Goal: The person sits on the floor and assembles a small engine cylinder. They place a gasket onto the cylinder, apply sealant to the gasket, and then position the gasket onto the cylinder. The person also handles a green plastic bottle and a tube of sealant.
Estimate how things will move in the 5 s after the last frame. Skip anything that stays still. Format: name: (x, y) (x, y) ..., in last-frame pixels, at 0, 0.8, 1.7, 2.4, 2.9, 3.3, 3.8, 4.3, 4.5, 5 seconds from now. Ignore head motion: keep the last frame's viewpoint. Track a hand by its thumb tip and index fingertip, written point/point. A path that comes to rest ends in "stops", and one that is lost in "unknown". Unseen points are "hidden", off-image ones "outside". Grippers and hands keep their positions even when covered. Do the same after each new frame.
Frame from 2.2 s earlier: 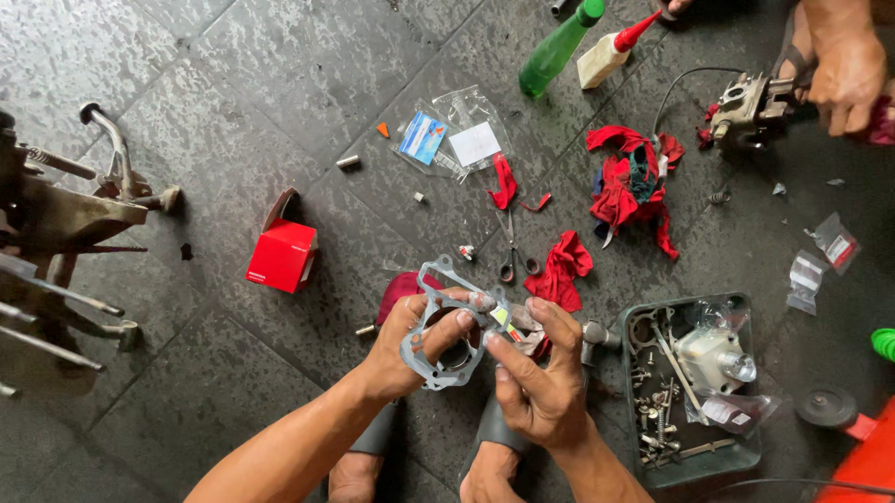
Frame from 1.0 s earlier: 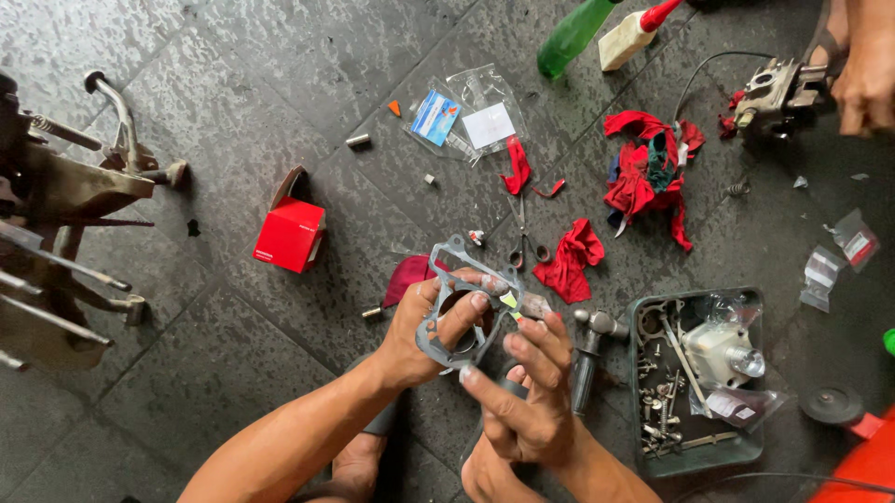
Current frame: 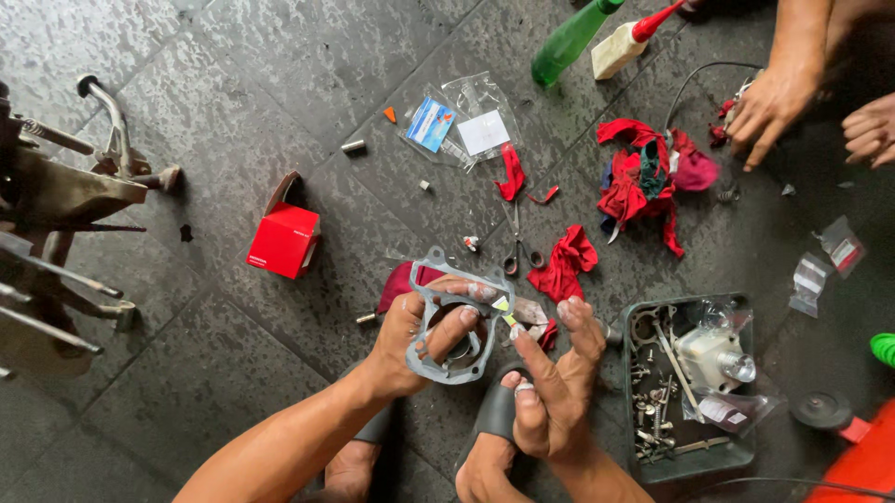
grey cylinder gasket: (456, 319) (482, 328) (474, 333) (476, 347) (479, 340) (474, 330) (462, 317) (457, 318) stops
left hand: (469, 315)/(482, 294) (485, 331)/(506, 286) (485, 334)/(498, 307) (493, 351)/(506, 340) (502, 349)/(506, 335) (501, 342)/(505, 330) (478, 312)/(490, 305) (474, 307)/(485, 299) (475, 307)/(486, 300) (468, 305)/(477, 295)
right hand: (529, 388)/(520, 332) (500, 391)/(503, 317) (508, 390)/(505, 326) (508, 391)/(493, 327) (472, 423)/(453, 354) (469, 443)/(444, 369) (482, 414)/(476, 380) (464, 412)/(459, 382) (460, 423)/(456, 385) (438, 452)/(422, 408)

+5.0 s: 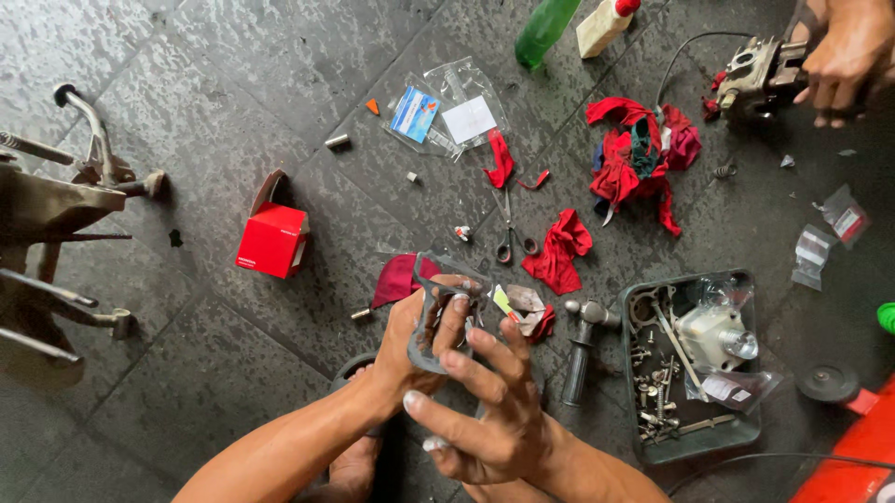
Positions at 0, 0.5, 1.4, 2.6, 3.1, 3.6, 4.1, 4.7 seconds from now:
grey cylinder gasket: (445, 313) (434, 312) (445, 323) (487, 295) (470, 312) (453, 354) (453, 341) (454, 337)
left hand: (459, 297)/(468, 287) (451, 299)/(463, 288) (468, 319)/(477, 310) (471, 332)/(463, 292) (434, 336)/(444, 338) (420, 355)/(422, 358) (411, 338)/(408, 341) (428, 339)/(424, 316)
right hand: (433, 445)/(415, 402) (463, 377)/(464, 378) (491, 365)/(481, 349) (525, 314)/(526, 303) (520, 323)/(516, 306) (493, 355)/(486, 345) (490, 343)/(493, 331) (487, 342)/(492, 334)

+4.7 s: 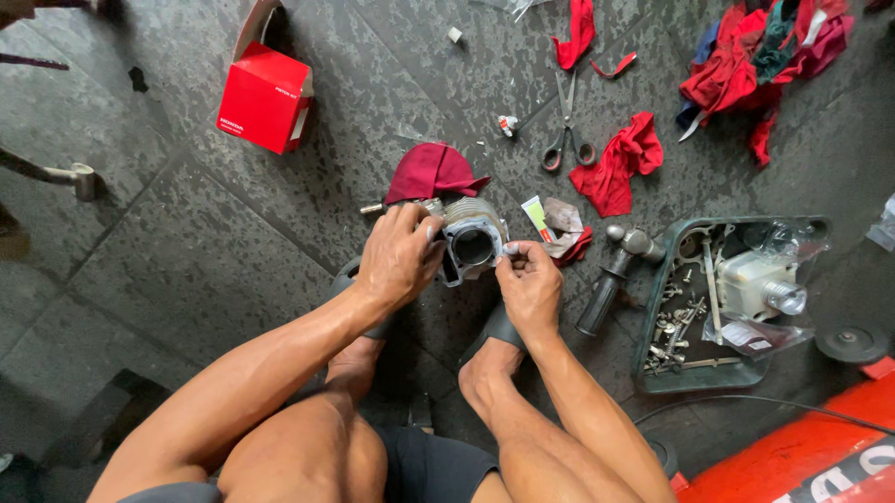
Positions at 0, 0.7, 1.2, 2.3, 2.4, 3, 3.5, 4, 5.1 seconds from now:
left hand: (440, 248)/(440, 223) (439, 242)/(437, 234) (440, 245)/(441, 231) (448, 261)/(442, 223) (447, 260)/(442, 223) (442, 241)/(442, 221) (446, 224)/(437, 209) (448, 226)/(439, 203) (453, 219)/(421, 196)
right hand: (501, 257)/(508, 250) (498, 259)/(506, 254) (469, 293)/(461, 274) (467, 293)/(463, 273) (467, 293)/(463, 273) (481, 283)/(485, 269) (453, 223)/(464, 203) (457, 224)/(471, 203) (479, 213)/(497, 209)

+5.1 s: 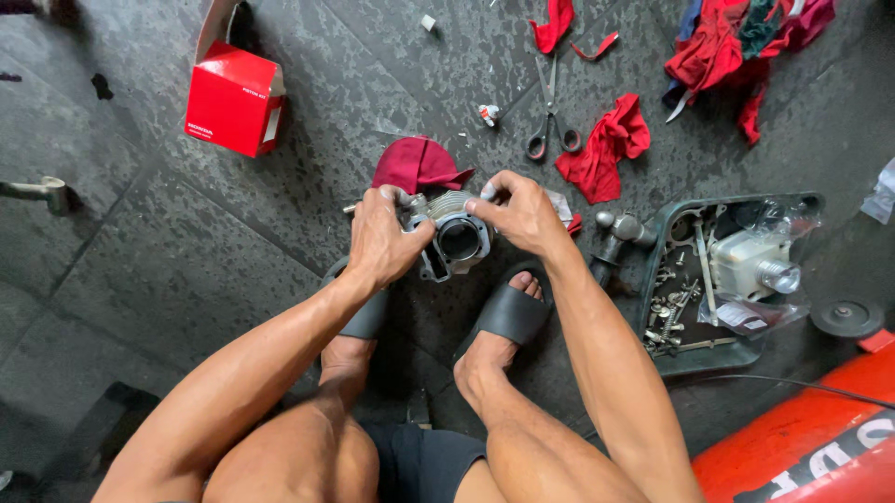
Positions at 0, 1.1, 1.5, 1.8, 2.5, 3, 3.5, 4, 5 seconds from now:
green plastic bottle: hidden hidden hidden hidden hidden outside outside (415, 110) (395, 101)
left hand: (441, 213)/(408, 191) (417, 216)/(409, 202) (414, 224)/(418, 204) (413, 232)/(418, 203) (408, 234)/(410, 205) (361, 192)/(360, 184) (364, 166)/(366, 187) (432, 115)/(431, 67) (364, 70)/(386, 81)
right hand: (468, 206)/(487, 200) (490, 237)/(492, 237) (454, 286)/(458, 254) (425, 286)/(423, 237) (438, 305)/(427, 263) (504, 244)/(515, 239) outside (537, 88)/(512, 94) (522, 111)/(512, 134)

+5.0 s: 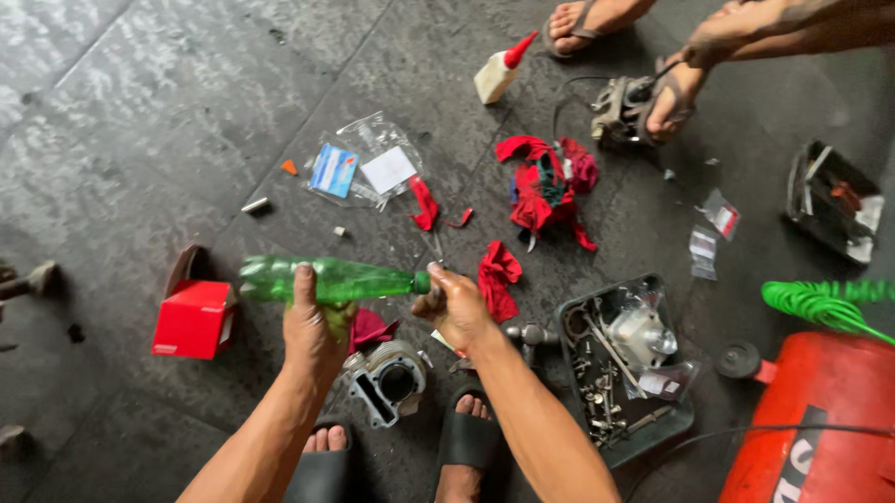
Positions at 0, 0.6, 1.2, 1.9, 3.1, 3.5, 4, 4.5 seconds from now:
green plastic bottle: (330, 281) (334, 280) (306, 261) (283, 265) (257, 270) (259, 272) (274, 263) (423, 233)
left hand: (301, 265)/(319, 269) (326, 275)/(323, 263) (296, 256)/(295, 244) (302, 261)/(273, 240) (264, 265)/(244, 245) (255, 263)/(245, 250) (232, 250)/(268, 251) (359, 212)/(406, 246)
right hand: (430, 263)/(428, 282) (425, 265)/(434, 263) (413, 218)/(417, 243) (389, 223)/(389, 240) (383, 235)/(371, 244) (375, 244)/(373, 240) (391, 233)/(387, 251) (441, 189)/(409, 196)

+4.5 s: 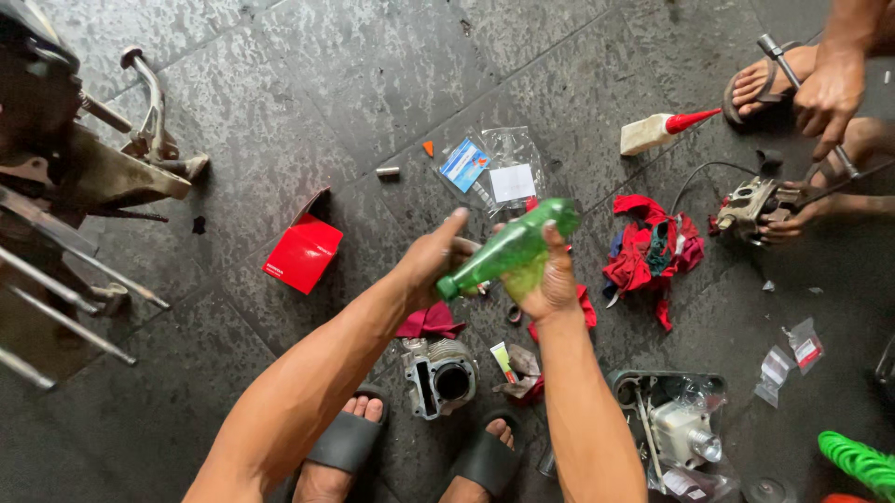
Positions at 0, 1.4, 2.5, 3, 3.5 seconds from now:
green plastic bottle: (512, 249) (597, 301) (580, 312) (580, 298) (567, 217)
left hand: (463, 207)/(489, 253) (476, 235)/(487, 242) (467, 219)/(470, 255) (437, 210)/(484, 202) (458, 199)/(490, 209)
right hand: (555, 218)/(517, 211) (593, 310)/(630, 282) (572, 322)/(608, 292) (585, 299)/(609, 277) (548, 204)/(548, 203)

